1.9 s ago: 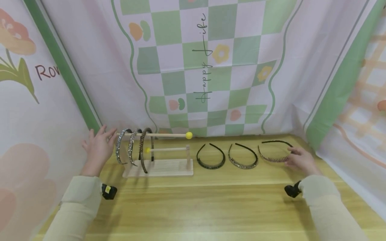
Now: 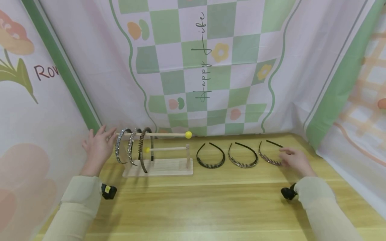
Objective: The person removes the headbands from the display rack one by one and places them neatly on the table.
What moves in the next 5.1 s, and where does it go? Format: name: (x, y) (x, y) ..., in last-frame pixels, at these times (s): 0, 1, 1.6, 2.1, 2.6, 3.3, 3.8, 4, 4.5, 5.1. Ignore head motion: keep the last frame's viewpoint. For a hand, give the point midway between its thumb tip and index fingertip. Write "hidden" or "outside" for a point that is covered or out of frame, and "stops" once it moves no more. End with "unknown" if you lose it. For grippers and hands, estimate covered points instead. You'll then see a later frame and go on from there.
right hand: (287, 151) (266, 121) (235, 112) (204, 114) (185, 115) (165, 126) (153, 134) (151, 138) stops

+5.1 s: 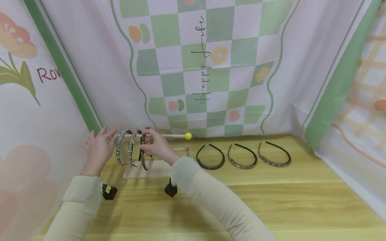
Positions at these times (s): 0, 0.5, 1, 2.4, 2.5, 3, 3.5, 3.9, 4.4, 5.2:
dark brown toothed headband: (145, 148) (146, 148) (150, 144) (168, 128) (170, 127) (182, 126) (192, 128) (199, 134) (205, 142) (209, 159)
right hand: (149, 139) (150, 140) (155, 135) (179, 120) (181, 119) (193, 119) (204, 120) (210, 126) (217, 135) (220, 153)

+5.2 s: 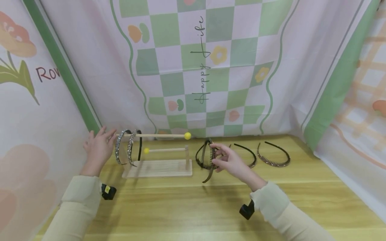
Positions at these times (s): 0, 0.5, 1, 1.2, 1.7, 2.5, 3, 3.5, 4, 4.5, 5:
dark brown toothed headband: (209, 159) (211, 166) (216, 173) (217, 178) (223, 191) stops
right hand: (219, 153) (221, 161) (228, 177) (231, 186) (230, 205) (222, 201) (219, 197) (220, 179) (211, 151) (198, 131) (183, 121)

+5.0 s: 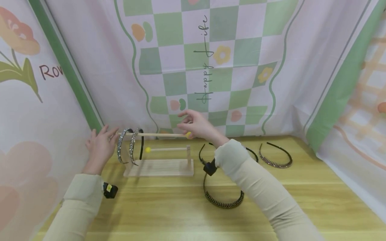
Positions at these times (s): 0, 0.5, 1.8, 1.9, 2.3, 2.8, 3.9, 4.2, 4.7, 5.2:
black toothed headband with silver rhinestones: (136, 147) (136, 147) (136, 147) (136, 147) (136, 147) (136, 146) (145, 136) (149, 131) (166, 126) (180, 124)
right hand: (185, 121) (168, 122) (142, 137) (141, 137) (140, 137) (141, 137) (154, 125) (161, 122) (179, 117) (193, 116)

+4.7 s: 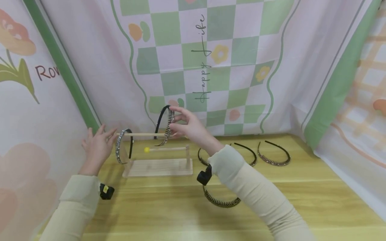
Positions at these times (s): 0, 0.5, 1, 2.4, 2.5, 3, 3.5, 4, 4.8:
black toothed headband with silver rhinestones: (165, 125) (179, 123) (196, 123) (242, 139) (246, 141) (254, 157) (260, 164) (263, 172) (262, 184)
right hand: (177, 116) (192, 116) (210, 115) (258, 132) (261, 135) (267, 149) (270, 158) (277, 172) (276, 195)

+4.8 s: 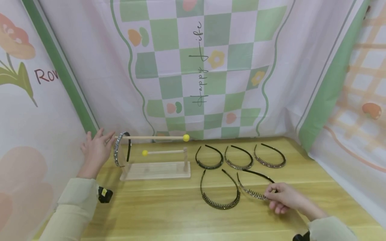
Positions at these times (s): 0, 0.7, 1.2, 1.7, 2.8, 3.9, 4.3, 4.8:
right hand: (272, 196) (266, 199) (263, 189) (259, 176) (213, 147) (189, 146) (175, 142) (155, 140)

